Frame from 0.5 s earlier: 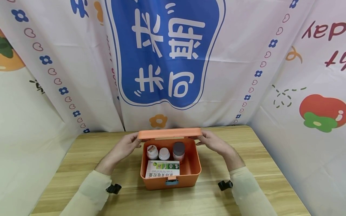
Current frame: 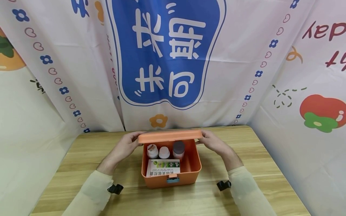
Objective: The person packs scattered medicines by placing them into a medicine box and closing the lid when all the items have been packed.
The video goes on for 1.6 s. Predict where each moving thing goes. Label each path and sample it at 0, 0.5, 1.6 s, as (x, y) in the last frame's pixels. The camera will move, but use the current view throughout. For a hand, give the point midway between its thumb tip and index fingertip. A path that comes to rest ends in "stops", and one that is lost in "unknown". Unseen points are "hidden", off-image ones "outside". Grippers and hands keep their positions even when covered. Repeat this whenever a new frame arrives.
orange medicine box with hinged lid: (171, 160) (171, 155) (172, 151)

